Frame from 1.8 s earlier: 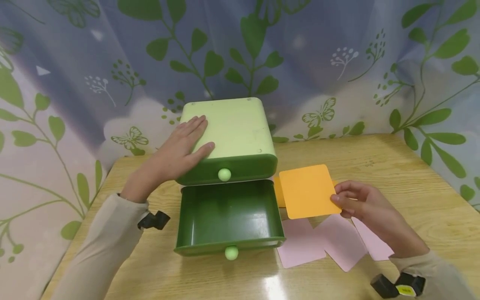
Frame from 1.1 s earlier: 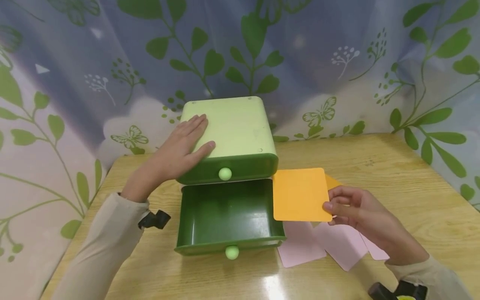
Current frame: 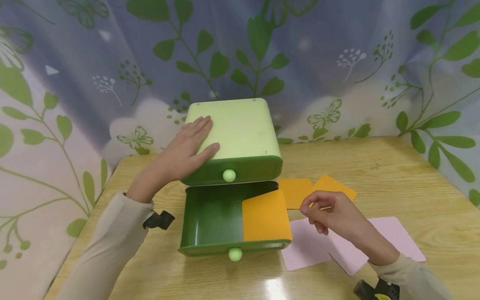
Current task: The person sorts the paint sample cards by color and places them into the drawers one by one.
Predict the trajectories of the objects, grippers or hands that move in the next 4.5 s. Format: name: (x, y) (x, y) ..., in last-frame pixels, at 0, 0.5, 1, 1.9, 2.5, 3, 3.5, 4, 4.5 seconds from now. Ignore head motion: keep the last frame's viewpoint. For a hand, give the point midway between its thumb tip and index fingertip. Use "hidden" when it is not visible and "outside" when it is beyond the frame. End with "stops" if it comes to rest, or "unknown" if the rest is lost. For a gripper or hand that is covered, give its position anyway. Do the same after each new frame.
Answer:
orange paint sample card: (265, 217) (263, 218) (259, 219) (251, 222) stops
orange paint sample card: (335, 187) (335, 187) (335, 187) (331, 194) (333, 195) (335, 194) (340, 186) (328, 191) (312, 206)
right hand: (297, 212) (286, 216) (283, 215) (332, 186) (332, 194) (333, 192) (348, 179) (345, 183) (330, 199)

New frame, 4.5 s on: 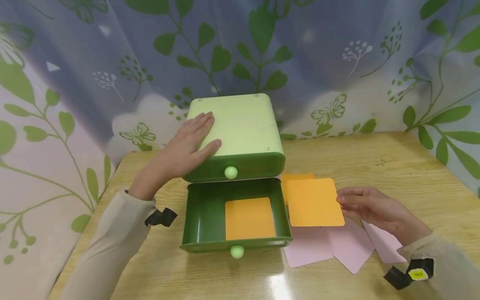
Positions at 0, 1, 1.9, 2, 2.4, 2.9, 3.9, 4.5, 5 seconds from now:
orange paint sample card: (315, 203) (312, 206) (247, 211) (243, 212) (216, 220) stops
orange paint sample card: (295, 178) (295, 178) (295, 178) (295, 178) (295, 178) (295, 178) (300, 189) (303, 190) (305, 190)
right hand: (334, 196) (335, 199) (272, 201) (266, 201) (250, 201) (303, 174) (300, 181) (302, 184) (304, 183)

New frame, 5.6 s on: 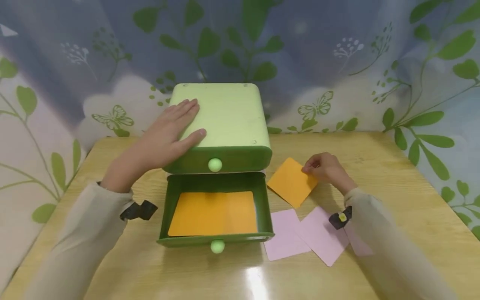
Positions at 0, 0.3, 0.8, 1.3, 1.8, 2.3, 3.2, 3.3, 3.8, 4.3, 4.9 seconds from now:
orange paint sample card: (293, 182) (299, 169) (298, 183) (292, 198) (273, 208) (247, 208) (212, 210) (212, 210) (212, 210) (212, 210) hidden
green drawer with round knob: (216, 213) (216, 213) (216, 213) (216, 213) (216, 213) (216, 213) (216, 213) (216, 213) (217, 214) (218, 204) (219, 183)
right hand: (300, 169) (313, 166) (315, 178) (310, 197) (299, 204) (275, 201) (251, 210) (250, 218) (226, 254) (226, 227) (229, 190)

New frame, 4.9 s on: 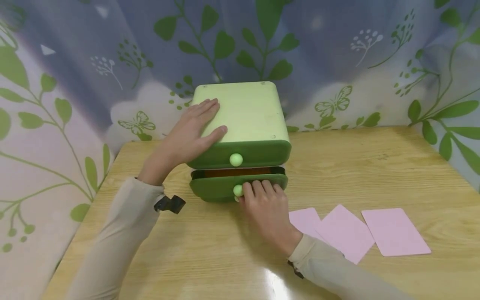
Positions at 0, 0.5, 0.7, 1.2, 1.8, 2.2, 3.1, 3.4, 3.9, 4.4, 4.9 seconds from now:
green drawer with round knob: (238, 182) (244, 174) (252, 172) (250, 170) (250, 170) (250, 170) (251, 177) (251, 170) stops
green drawer with round knob: (227, 198) (227, 198) (227, 198) (227, 198) (227, 198) (255, 190) (254, 201) (252, 190) (252, 190) (251, 190) (252, 196)
pink paint sample card: (346, 232) (346, 232) (346, 232) (346, 232) (349, 226) (352, 218) stops
pink paint sample card: (306, 223) (306, 223) (306, 223) (306, 223) (312, 216) (317, 205) stops
left hand: (224, 117) (234, 116) (239, 114) (237, 112) (236, 112) (236, 113) (236, 113) (236, 113) (233, 132) (235, 137) (240, 132)
right hand: (248, 189) (252, 180) (257, 179) (258, 183) (256, 192) (251, 189) (253, 199) (249, 188) (249, 188) (249, 189) (251, 205)

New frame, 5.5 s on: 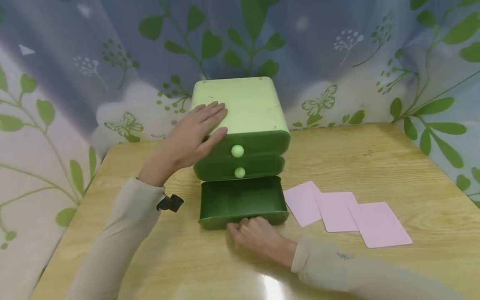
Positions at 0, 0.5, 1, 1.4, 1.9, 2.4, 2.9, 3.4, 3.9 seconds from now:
green drawer with round knob: (242, 205) (243, 212) (243, 217) stops
pink paint sample card: (379, 224) (379, 224) (379, 224) (379, 224) (379, 224) (380, 225) (379, 238) (346, 209) (304, 201)
right hand: (243, 224) (244, 239) (244, 247) (255, 258) (360, 223) (366, 220) (362, 211) (354, 193) (321, 193)

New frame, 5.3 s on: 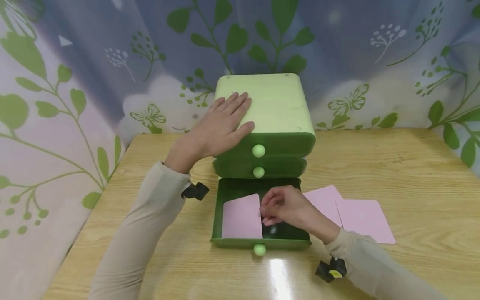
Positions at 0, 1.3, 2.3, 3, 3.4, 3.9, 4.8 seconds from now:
pink paint sample card: (365, 221) (365, 221) (364, 224) (361, 226) (360, 227) (356, 240) (340, 243)
right hand: (261, 206) (360, 207) (358, 210) (358, 207) (354, 209) (349, 218) (344, 229)

